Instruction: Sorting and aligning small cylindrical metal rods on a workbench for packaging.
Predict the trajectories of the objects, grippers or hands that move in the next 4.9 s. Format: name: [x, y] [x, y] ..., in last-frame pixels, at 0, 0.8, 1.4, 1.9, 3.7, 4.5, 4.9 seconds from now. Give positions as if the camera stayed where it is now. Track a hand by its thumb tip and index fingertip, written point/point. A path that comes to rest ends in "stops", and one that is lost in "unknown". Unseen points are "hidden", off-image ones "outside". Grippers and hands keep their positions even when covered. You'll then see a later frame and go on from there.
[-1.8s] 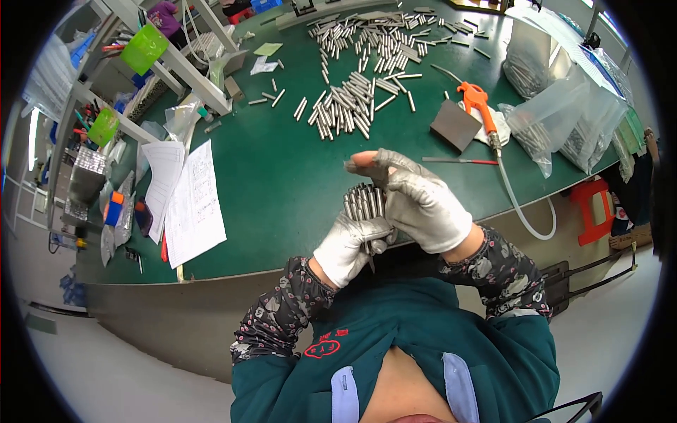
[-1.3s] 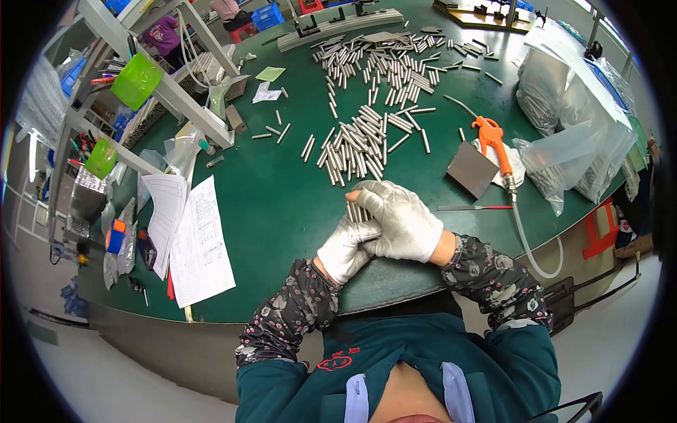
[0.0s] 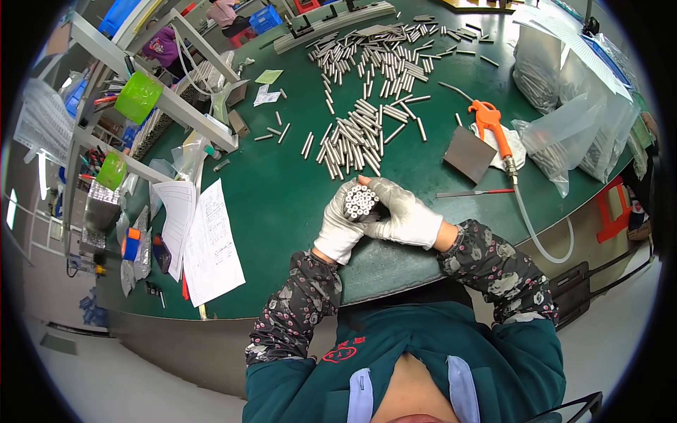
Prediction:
bundle of metal rods: [362, 203] [356, 204] [381, 331] [377, 313] [378, 317] [348, 231] [352, 215]
orange air blow gun: [489, 121] [485, 110] [513, 277] [473, 307] [467, 312] [480, 108] [478, 112]
left hand: [376, 217]/[360, 181] [371, 218]/[356, 182] [385, 330]/[388, 307] [384, 323]/[385, 310] [379, 324]/[382, 307] [364, 251]/[350, 209] [368, 233]/[351, 192]
right hand: [365, 229]/[362, 175] [490, 125]/[501, 122] [506, 311]/[489, 255] [472, 324]/[475, 312] [474, 326]/[478, 309] [484, 117]/[490, 90] [460, 167]/[463, 128]

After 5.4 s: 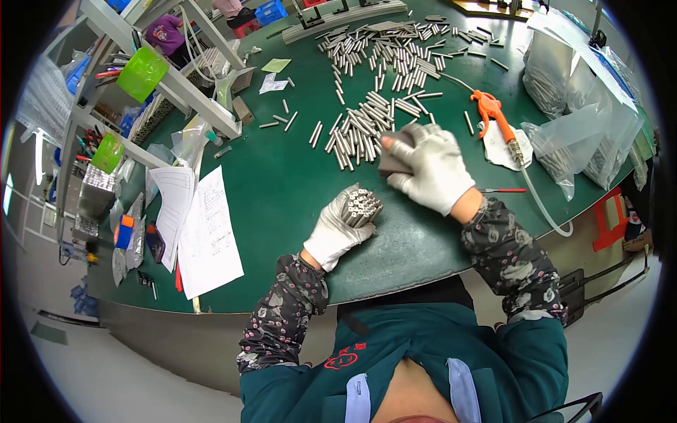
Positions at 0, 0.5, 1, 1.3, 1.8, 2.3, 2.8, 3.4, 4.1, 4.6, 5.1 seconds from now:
bundle of metal rods: [362, 208] [359, 207] [363, 204] [368, 206] [374, 199] [380, 191] [360, 190] [373, 203] [373, 196] [363, 193] [353, 186]
dark brown sanding block: [397, 154] [411, 157] [449, 158] [463, 156] stops
left hand: [375, 232]/[367, 188] [374, 231]/[364, 189] [377, 227]/[362, 183] [397, 232]/[362, 166] [344, 202]/[325, 170] [419, 219]/[359, 150] [361, 177]/[347, 161] [385, 200]/[378, 173] [388, 200]/[377, 174] [379, 203]/[363, 169] [374, 200]/[359, 168]
right hand: [389, 198]/[372, 153] [398, 199]/[390, 155] [432, 181]/[445, 139] [347, 221]/[361, 189] [381, 207]/[382, 198] [389, 160]/[380, 166] [379, 165]/[362, 161] [381, 173]/[359, 172] [371, 169]/[357, 170] [368, 168]/[350, 172] [380, 168]/[381, 177]

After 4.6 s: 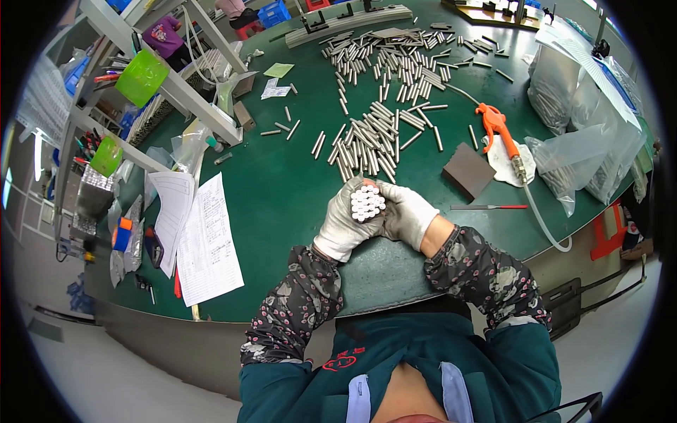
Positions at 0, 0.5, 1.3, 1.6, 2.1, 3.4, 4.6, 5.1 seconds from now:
bundle of metal rods: [367, 204] [358, 197] [353, 197] [352, 196] [351, 194] [352, 194] stops
right hand: [373, 180]/[355, 182] [385, 181]/[386, 189] [373, 199]/[366, 192] [373, 197]/[366, 191] [372, 195]/[365, 189] [367, 205]/[368, 199] [405, 164]/[405, 160] [366, 211]/[370, 203]

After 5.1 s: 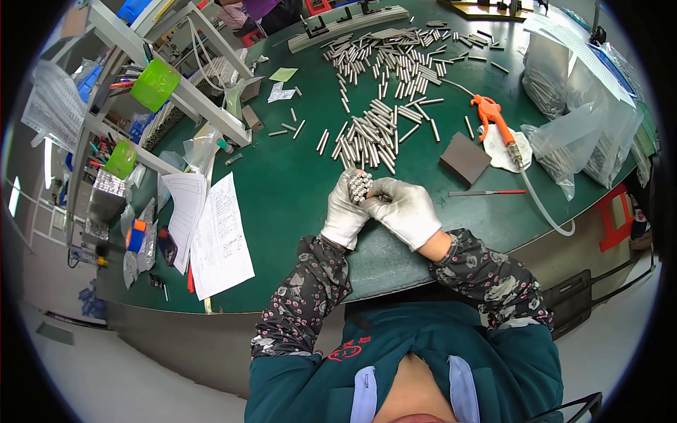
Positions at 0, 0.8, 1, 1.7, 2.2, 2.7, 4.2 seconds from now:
few loose metal rods: [400, 182] [411, 188] hidden hidden hidden [412, 169] hidden
right hand: [367, 201]/[372, 193] [399, 159]/[397, 165] [376, 191]/[374, 187] [363, 191]/[364, 190] [366, 185]/[368, 178] [418, 136]/[408, 147] [380, 193]/[378, 190]

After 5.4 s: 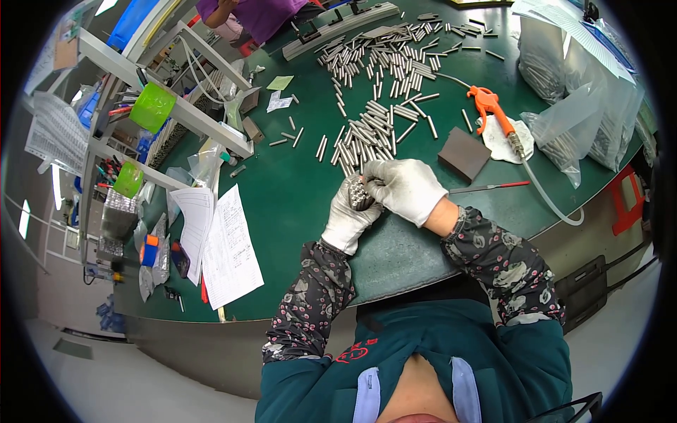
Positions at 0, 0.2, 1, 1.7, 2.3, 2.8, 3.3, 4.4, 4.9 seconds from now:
right hand: [370, 185]/[368, 176] [367, 188]/[362, 180] [371, 175]/[373, 168] [399, 143]/[397, 149] [381, 177]/[377, 176] [378, 187]/[372, 185] [380, 188]/[374, 187] stops

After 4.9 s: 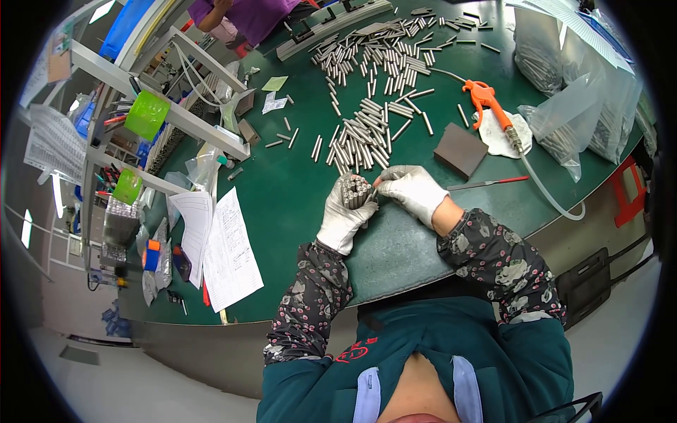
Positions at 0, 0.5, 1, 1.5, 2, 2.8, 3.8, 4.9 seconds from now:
bundle of metal rods: [355, 192] [353, 192] [355, 193] [355, 192] [360, 196] [365, 195] [363, 197] [382, 191]
few loose metal rods: hidden hidden hidden [382, 194] [381, 183] [378, 162] hidden hidden
left hand: [377, 206]/[361, 178] [375, 205]/[361, 179] [375, 204]/[359, 177] [376, 203]/[360, 176] [384, 210]/[364, 177] [380, 207]/[363, 176] [380, 210]/[361, 177] [394, 208]/[376, 170]
right hand: [378, 188]/[373, 189] [375, 190]/[370, 188] [376, 190]/[372, 188] [371, 195]/[370, 185] [375, 203]/[375, 196] [386, 154]/[390, 148] [393, 162]/[396, 165] [393, 181]/[398, 183]

